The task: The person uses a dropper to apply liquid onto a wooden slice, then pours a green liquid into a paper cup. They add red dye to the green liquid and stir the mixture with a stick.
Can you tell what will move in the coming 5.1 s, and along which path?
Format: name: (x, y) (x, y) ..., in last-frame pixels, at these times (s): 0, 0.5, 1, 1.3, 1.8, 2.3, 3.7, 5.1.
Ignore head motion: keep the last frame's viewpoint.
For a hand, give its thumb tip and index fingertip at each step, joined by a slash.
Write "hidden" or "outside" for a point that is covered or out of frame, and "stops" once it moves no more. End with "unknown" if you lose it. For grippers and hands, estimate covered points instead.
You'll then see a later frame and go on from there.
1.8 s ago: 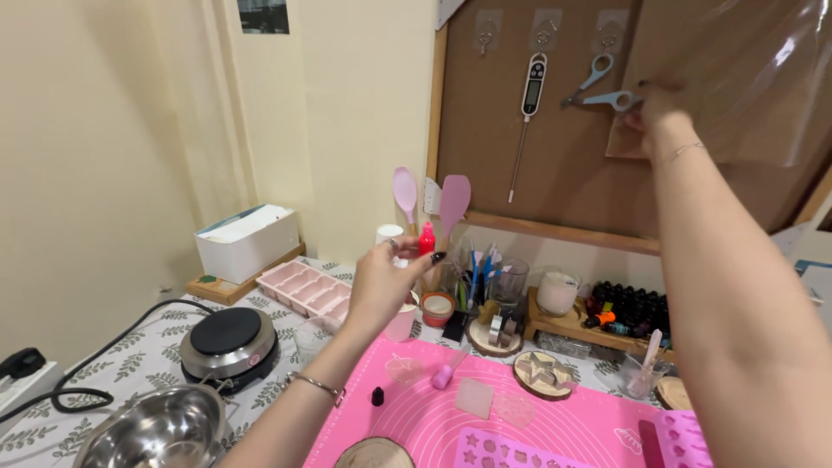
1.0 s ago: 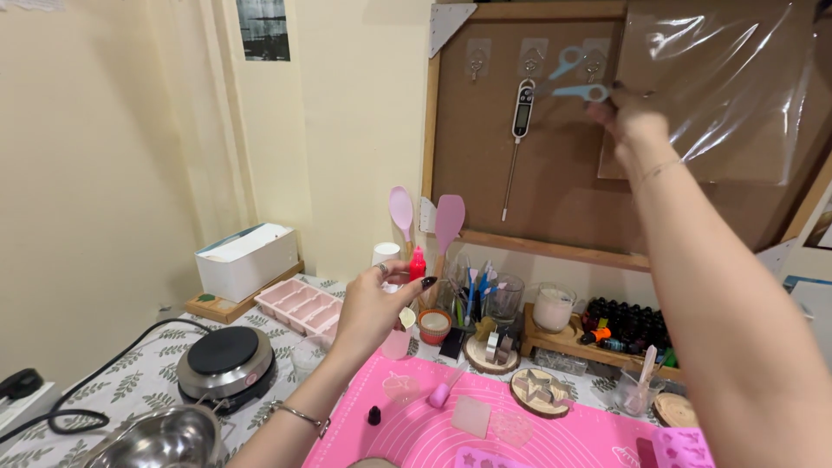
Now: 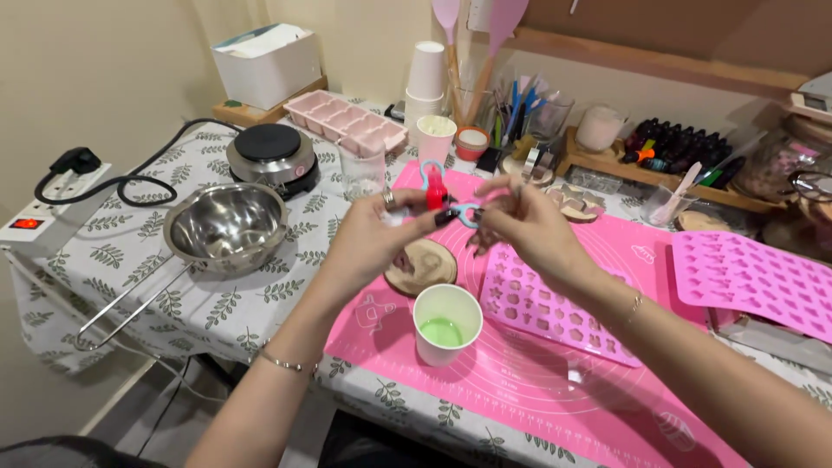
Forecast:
small red dye bottle: (435, 194) (446, 189) (431, 220) (428, 229) (428, 232) (427, 225) (412, 213) (383, 205)
small light blue scissors: (447, 200) (463, 213) (488, 220) (493, 250) (480, 249) (476, 236) (466, 227) (452, 237)
crumpled white tissue: (405, 195) (397, 203) (394, 242) (397, 255) (397, 253) (400, 245) (392, 229) (362, 224)
left hand: (439, 219)/(441, 210) (443, 215)/(449, 205) (430, 240)/(422, 214) (428, 247)/(423, 218) (427, 248)/(421, 220) (428, 241)/(420, 218) (417, 225)/(413, 192) (386, 215)/(378, 199)
right hand: (486, 213)/(478, 194) (478, 218)/(451, 176) (501, 245)/(491, 199) (511, 278)/(495, 216) (497, 270)/(476, 224) (491, 249)/(472, 220) (478, 240)/(470, 218) (429, 212)/(428, 210)

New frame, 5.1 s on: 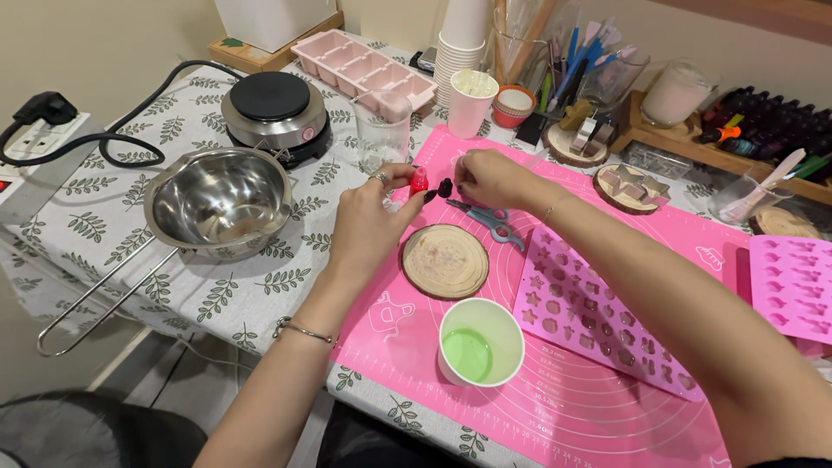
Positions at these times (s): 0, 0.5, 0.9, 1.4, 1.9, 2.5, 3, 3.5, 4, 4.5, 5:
small red dye bottle: (417, 182) (425, 189) (425, 187) (458, 189) outside outside outside outside outside (650, 397) (618, 403)
white paper cup with liquid: (480, 342) (480, 342) (480, 342) (480, 342) (480, 342) (480, 342) (480, 342) (480, 342) (480, 342) (578, 432) (560, 431)
crumpled white tissue: (391, 203) (396, 211) (398, 208) (416, 214) outside outside outside outside outside (531, 450) (511, 453)
left hand: (421, 195)/(412, 174) (427, 204)/(417, 180) (428, 201)/(417, 180) (458, 206)/(447, 180) outside outside outside outside outside/(640, 457) outside/(546, 345) outside/(524, 341)
right hand: (465, 187)/(463, 184) (466, 195)/(474, 192) (472, 198)/(475, 188) (541, 217)/(539, 200) outside outside outside outside outside (676, 412)/(651, 397) (619, 415)/(621, 392)

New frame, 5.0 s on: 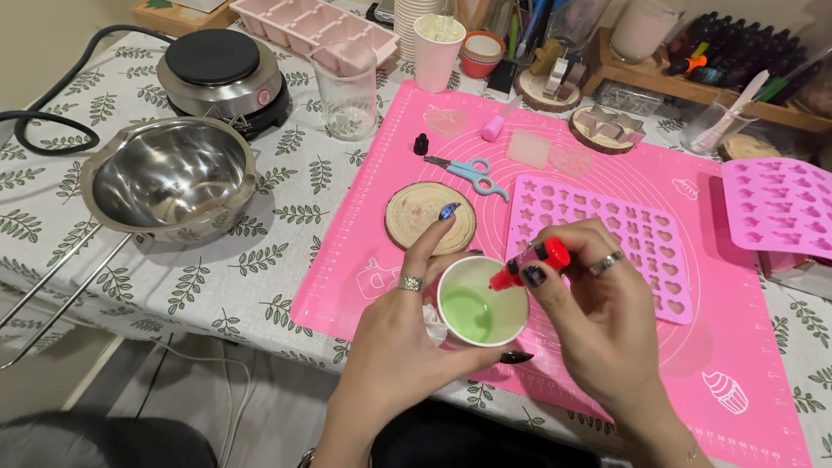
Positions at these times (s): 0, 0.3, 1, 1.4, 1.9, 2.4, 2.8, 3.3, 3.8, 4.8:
small red dye bottle: (533, 263) (534, 271) (542, 284) (539, 286) (541, 295) (544, 298) (547, 294) (559, 307) (553, 332) (597, 262)
white paper cup with liquid: (482, 302) (491, 307) (498, 317) (497, 320) (496, 319) (495, 319) (495, 319) (489, 312) (475, 313) (475, 313)
crumpled white tissue: (433, 325) (446, 330) (450, 337) (449, 338) (449, 338) (448, 338) (447, 339) (445, 338) (366, 325) (431, 243)
left hand: (509, 351)/(440, 216) (517, 354)/(454, 226) (518, 367)/(462, 234) (518, 370)/(463, 234) (516, 373)/(463, 236) (517, 372)/(462, 235) (515, 368)/(461, 235) (515, 368)/(454, 232) (303, 265)/(332, 237) (440, 149)/(433, 131)
right hand: (533, 271)/(536, 253) (527, 278)/(536, 265) (531, 292)/(548, 280) (525, 295)/(544, 285) (531, 301)/(548, 289) (534, 308)/(549, 294) (552, 300)/(557, 283) (565, 336)/(577, 296) (573, 362)/(569, 319) (612, 292)/(602, 260)

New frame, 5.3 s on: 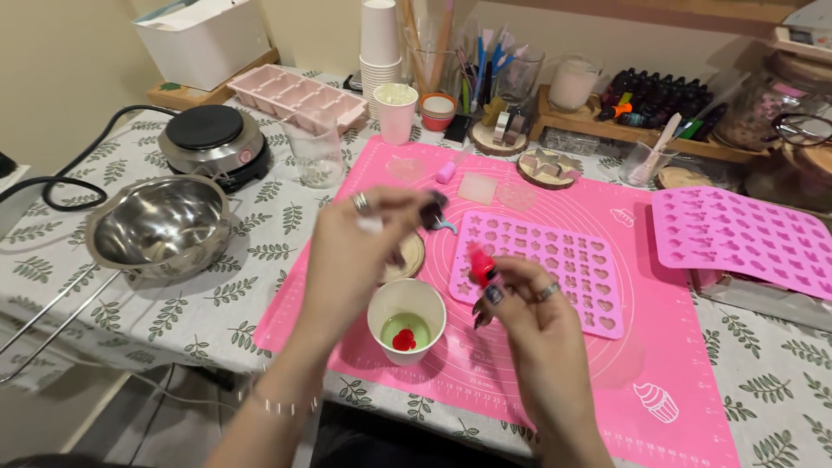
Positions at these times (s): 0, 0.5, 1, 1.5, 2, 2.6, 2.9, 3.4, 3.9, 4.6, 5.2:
small red dye bottle: (484, 269) (457, 302) (442, 317) (490, 285) (532, 294) (528, 288) (527, 284) (597, 147) (587, 88) (659, 74) hidden
small black bottle cap: (430, 214) (437, 282) (430, 304) (475, 267) (512, 276) (512, 278) (517, 271) (600, 128) (596, 73) hidden hidden
crumpled white tissue: (370, 225) (366, 284) (371, 299) (398, 265) (458, 278) (463, 255) (466, 244) (380, 157) (364, 162) (364, 170) (362, 169)
left hand: (422, 208)/(428, 199) (433, 271)/(428, 266) (433, 279)/(457, 263) (464, 262)/(472, 240) (514, 289)/(511, 265) (511, 264)/(483, 268) (514, 255)/(500, 254) (412, 132)/(413, 126) (393, 144)/(389, 125) (390, 156)/(382, 126) (386, 156)/(378, 122)
right hand: (496, 294)/(494, 266) (464, 325)/(479, 302) (454, 344)/(451, 304) (500, 310)/(499, 276) (553, 307)/(531, 281) (548, 304)/(530, 281) (549, 307)/(531, 280) (600, 158)/(601, 147) (583, 92)/(593, 86) (668, 67)/(680, 58) (644, 79)/(647, 58)

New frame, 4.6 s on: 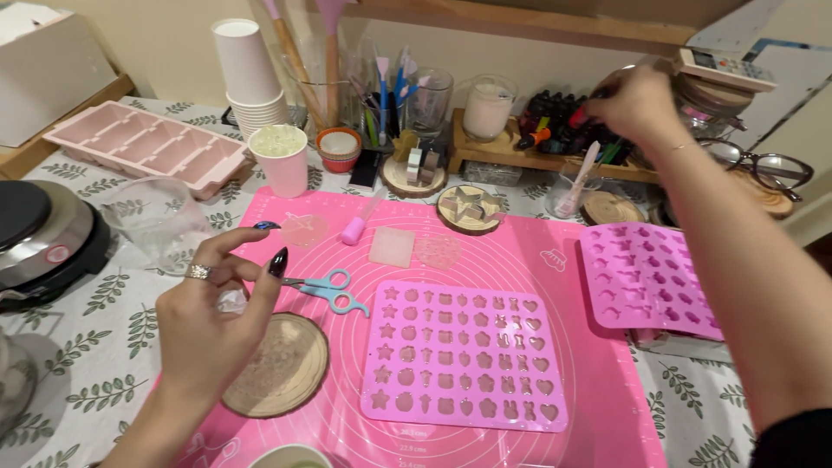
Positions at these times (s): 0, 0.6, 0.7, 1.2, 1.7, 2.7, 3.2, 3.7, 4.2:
white paper cup with liquid: (291, 459) (291, 459) (291, 459) (291, 459) (291, 459) (291, 459) outside outside outside
crumpled white tissue: (231, 302) (228, 301) (233, 302) (244, 302) (244, 304) outside outside outside outside
left hand: (271, 272)/(254, 233) (266, 271)/(247, 229) (269, 273)/(250, 231) (288, 281)/(283, 251) (287, 283)/(281, 252) outside/(235, 385) outside outside outside
right hand: (588, 110)/(598, 99) (566, 122)/(567, 99) (538, 146)/(529, 123) (543, 125)/(556, 111) (586, 95)/(600, 84) unknown

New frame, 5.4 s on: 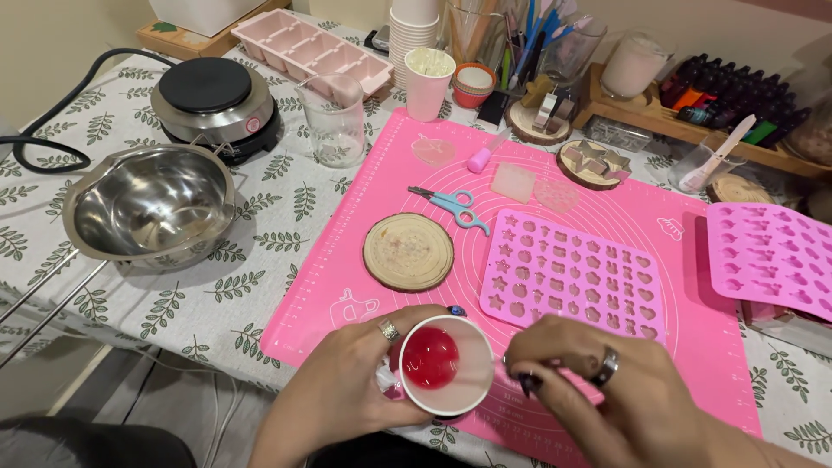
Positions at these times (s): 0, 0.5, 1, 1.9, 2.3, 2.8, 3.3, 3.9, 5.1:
white paper cup with liquid: (445, 367) (443, 366) (442, 359) (443, 362) (444, 360) (425, 327) (413, 320) (420, 323) (421, 329)
crumpled white tissue: (387, 378) (384, 379) (382, 374) (384, 379) (385, 379) (373, 357) (363, 352) stops
clear stirring stick: (481, 363) (473, 383) (478, 378) (470, 392) (468, 359) (459, 333) (442, 352) (456, 343) (439, 352)
left hand: (436, 414)/(440, 318) (434, 415)/(439, 318) (432, 411)/(431, 317) (433, 413)/(438, 317) (436, 416)/(438, 320) (430, 381)/(413, 286) (421, 371)/(403, 282) (420, 372)/(402, 275) (418, 376)/(402, 284)
right hand: (532, 375)/(522, 363) (526, 389)/(511, 376) (524, 393)/(511, 381) (525, 402)/(507, 391) (523, 384)/(507, 369) (525, 345)/(501, 334) (510, 379)/(481, 360) (524, 377)/(498, 357) (498, 375)/(478, 361)

